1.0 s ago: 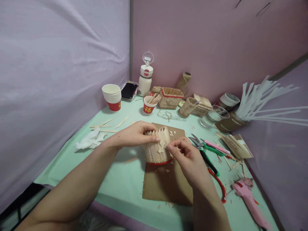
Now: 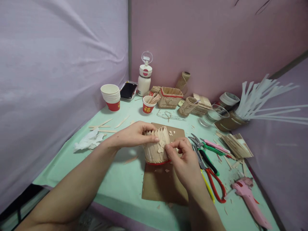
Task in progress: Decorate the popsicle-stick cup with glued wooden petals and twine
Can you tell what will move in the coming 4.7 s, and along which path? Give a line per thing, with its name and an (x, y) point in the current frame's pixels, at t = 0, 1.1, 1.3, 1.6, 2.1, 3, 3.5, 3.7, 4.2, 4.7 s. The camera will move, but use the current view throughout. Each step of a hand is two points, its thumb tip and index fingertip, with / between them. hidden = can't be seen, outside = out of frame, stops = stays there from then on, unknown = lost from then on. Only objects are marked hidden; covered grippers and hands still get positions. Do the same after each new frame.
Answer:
popsicle-stick cup with red trim: (157, 146) (159, 147) (159, 147) (159, 146) (160, 146) (160, 136) (159, 132) stops
small wooden petal: hidden hidden hidden hidden hidden (180, 139) (180, 139) (180, 139) (184, 141) (188, 144)
left hand: (160, 141)/(155, 142) (162, 141)/(154, 142) (162, 140)/(155, 141) (162, 140)/(155, 141) (161, 141)/(153, 142) (156, 131)/(150, 131) (155, 127)/(151, 128) (156, 128)/(151, 129) (157, 130)/(151, 131) (158, 125)/(154, 127)
right hand: (168, 145)/(169, 152) (169, 145)/(174, 138) (168, 145)/(173, 139) (168, 144)/(173, 140) (168, 144)/(171, 141) (207, 136)/(205, 139) (186, 134)/(184, 135) (179, 131)/(176, 133) (174, 130)/(172, 133) (191, 143)/(189, 147)

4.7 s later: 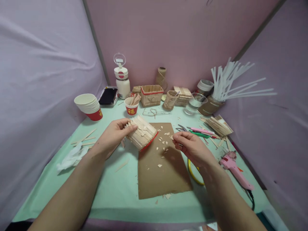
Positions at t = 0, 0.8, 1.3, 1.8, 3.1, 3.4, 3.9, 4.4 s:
popsicle-stick cup with red trim: (142, 133) (146, 135) (147, 137) stops
pink hot glue gun: (234, 169) (234, 169) (234, 166) (237, 164) (164, 170) stops
small wooden petal: (172, 137) (176, 169) stops
left hand: (139, 126)/(137, 129) (144, 129)/(140, 131) (141, 133)/(138, 136) (144, 137)/(140, 143) (143, 138)/(137, 146) stops
right hand: (173, 135)/(173, 140) (214, 165)/(211, 158) (228, 169)/(234, 167) (232, 167)/(209, 167) (159, 182)/(157, 177) (158, 183)/(157, 179) unknown

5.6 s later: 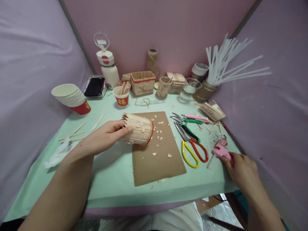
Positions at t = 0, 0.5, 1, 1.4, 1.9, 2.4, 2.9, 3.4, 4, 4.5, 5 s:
pink hot glue gun: (223, 151) (226, 158) stops
small wooden petal: (169, 155) (169, 155) (169, 154) (171, 147) (161, 141) (152, 137) (148, 132) (143, 133) (138, 131) (136, 131) (135, 132)
left hand: (135, 127)/(130, 137) (134, 128)/(128, 138) (135, 129)/(129, 138) (135, 129)/(132, 138) (135, 129)/(133, 138) (135, 130)/(133, 138) (135, 130)/(133, 138) (136, 131)/(131, 140) (137, 130)/(141, 136) (138, 131)/(140, 137) (139, 130)/(139, 138)
right hand: (223, 155)/(227, 155) (172, 158)/(172, 157) (172, 154)/(171, 157) (173, 145)/(174, 149) (164, 141)/(166, 139) (156, 140)/(157, 138) (154, 133)/(152, 134) (152, 136)/(149, 133) (149, 133)/(145, 130) (148, 135)/(142, 131) (147, 136)/(142, 132)

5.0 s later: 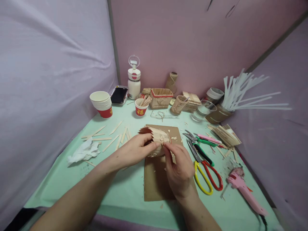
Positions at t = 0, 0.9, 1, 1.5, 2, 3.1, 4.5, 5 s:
popsicle-stick cup with red trim: (156, 141) (156, 142) (157, 142) (155, 140) (155, 136) (160, 142) (155, 130) (156, 132)
left hand: (161, 142)/(158, 149) (164, 145)/(159, 154) (164, 146)/(160, 154) (153, 138)/(154, 144) (148, 134)/(151, 134) (162, 144)/(162, 143) (154, 139)/(151, 141) (154, 137)/(153, 142)
right hand: (167, 149)/(164, 144) (164, 157)/(166, 144) (164, 157)/(166, 145) (178, 155)/(182, 140) (178, 152)/(179, 143) (164, 149)/(165, 141) (202, 142)/(207, 136) (204, 144)/(206, 137)

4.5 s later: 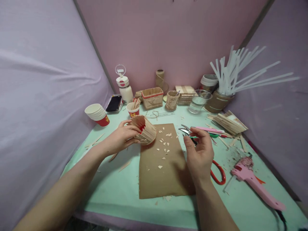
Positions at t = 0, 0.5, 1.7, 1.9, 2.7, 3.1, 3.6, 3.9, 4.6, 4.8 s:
red and yellow scissors: (214, 168) (214, 168) (214, 168) (214, 168) (200, 155) (205, 160) (255, 157) (249, 154) (254, 174) (254, 173)
left hand: (141, 140)/(140, 142) (143, 138)/(143, 142) (121, 129)/(116, 121) (121, 130)/(116, 121) unknown
right hand: (185, 136)/(191, 128) (186, 137)/(190, 130) (183, 163)/(185, 171) (195, 170)/(198, 178) (205, 171)/(206, 166) (212, 173)/(212, 167) (240, 177)/(239, 173) (231, 165)/(236, 169) (234, 180)/(236, 179) (236, 180)/(237, 179)

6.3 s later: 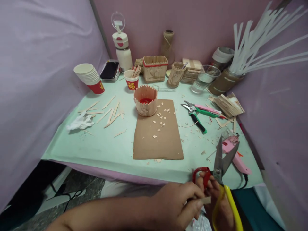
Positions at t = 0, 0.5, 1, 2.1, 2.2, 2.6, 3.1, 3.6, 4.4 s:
red and yellow scissors: (219, 178) (224, 172) (217, 170) (206, 175) (205, 175) (202, 175) (206, 146) (195, 136) (182, 158)
short popsicle-stick piece: (205, 201) (193, 163) (184, 137) stops
small wood chip: (158, 160) (158, 160) (158, 160) (159, 160) (159, 160) (160, 159) (181, 149) (177, 140) (171, 134)
left hand: (201, 206)/(203, 208) (190, 164)/(189, 169) (164, 146)/(164, 148) (155, 163)/(160, 160) (155, 163)/(160, 161) (158, 161)/(157, 162) (184, 147)/(179, 152) (179, 140)/(176, 142) (177, 134)/(174, 138)
right hand: (216, 196)/(206, 178) (225, 188)/(206, 169) (214, 181)/(203, 166) (200, 182)/(192, 168) (199, 183)/(192, 168) (194, 185)/(190, 171) (185, 150)/(190, 152) (176, 136)/(183, 140) (170, 171)/(179, 158)

